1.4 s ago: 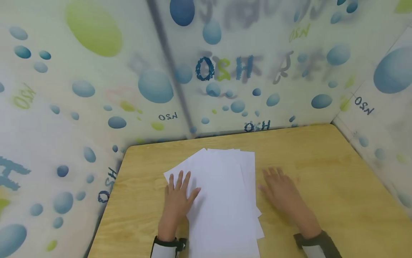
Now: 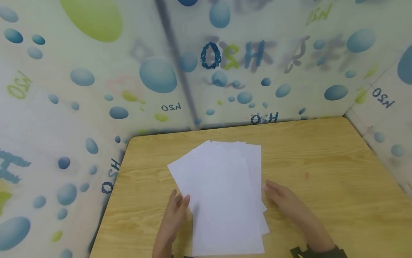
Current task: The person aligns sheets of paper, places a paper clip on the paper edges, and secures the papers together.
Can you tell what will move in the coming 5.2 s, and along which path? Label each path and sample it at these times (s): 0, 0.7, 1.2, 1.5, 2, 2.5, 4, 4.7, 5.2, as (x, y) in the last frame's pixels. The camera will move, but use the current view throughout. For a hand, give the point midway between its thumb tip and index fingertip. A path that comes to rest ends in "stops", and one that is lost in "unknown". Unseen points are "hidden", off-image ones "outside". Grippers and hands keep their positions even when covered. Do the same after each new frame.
left hand: (178, 192) (186, 198) (178, 188) (183, 182) (192, 182) (188, 198) (190, 171) (192, 184) (193, 194)
right hand: (262, 185) (255, 196) (259, 183) (252, 179) (252, 181) (256, 191) (250, 171) (256, 178) (257, 190)

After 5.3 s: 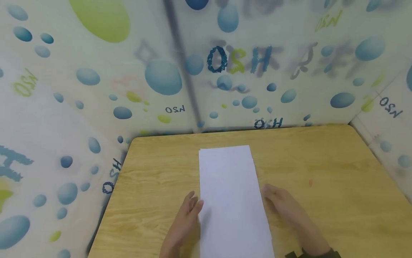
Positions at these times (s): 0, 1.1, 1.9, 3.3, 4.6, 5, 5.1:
stack of white paper sheets: (231, 201) (232, 199) (234, 199) (234, 190) (245, 161) stops
left hand: (194, 196) (194, 181) (197, 182) (210, 180) (217, 176) stops
right hand: (262, 195) (257, 179) (257, 179) (259, 175) (267, 172) (263, 173) (262, 174)

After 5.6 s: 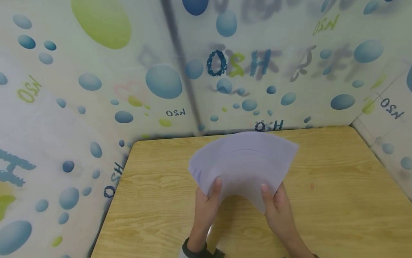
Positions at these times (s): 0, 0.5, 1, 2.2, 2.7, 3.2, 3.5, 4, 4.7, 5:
stack of white paper sheets: (243, 168) (241, 169) (242, 171) (242, 172) (241, 177) (241, 183) (241, 181) (242, 184) (241, 180) (241, 184)
left hand: (217, 181) (217, 181) (218, 183) (218, 183) (212, 182) (206, 179) (207, 180) (202, 174) (198, 175) (196, 172)
right hand: (260, 179) (258, 180) (256, 182) (254, 183) (262, 180) (268, 179) (270, 177) (274, 176) (276, 173) (277, 170)

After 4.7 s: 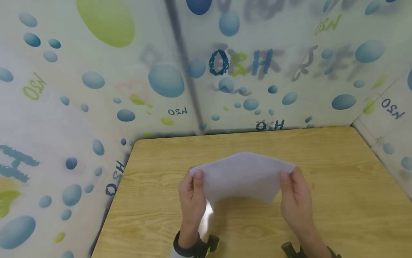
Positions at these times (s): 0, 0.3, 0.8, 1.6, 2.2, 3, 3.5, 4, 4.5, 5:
stack of white paper sheets: (243, 178) (243, 181) (243, 180) (243, 177) (244, 176) (251, 213) (249, 207) stops
left hand: (200, 173) (199, 169) (198, 167) (198, 168) (200, 165) (207, 177) (214, 167) stops
right hand: (277, 171) (279, 169) (280, 169) (281, 166) (280, 163) (289, 179) (272, 163) stops

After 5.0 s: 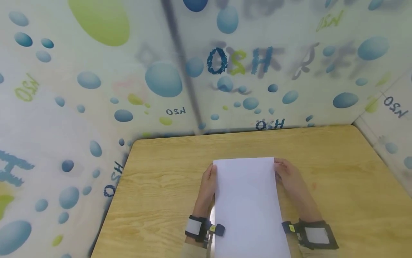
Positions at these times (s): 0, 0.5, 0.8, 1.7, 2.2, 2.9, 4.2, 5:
small pink paper clip: (314, 186) (314, 186) (314, 186) hidden hidden (275, 153) (216, 157) (215, 157)
right hand: (272, 162) (324, 177) (315, 187) (315, 186) (313, 182) (271, 153) (213, 154) (213, 157)

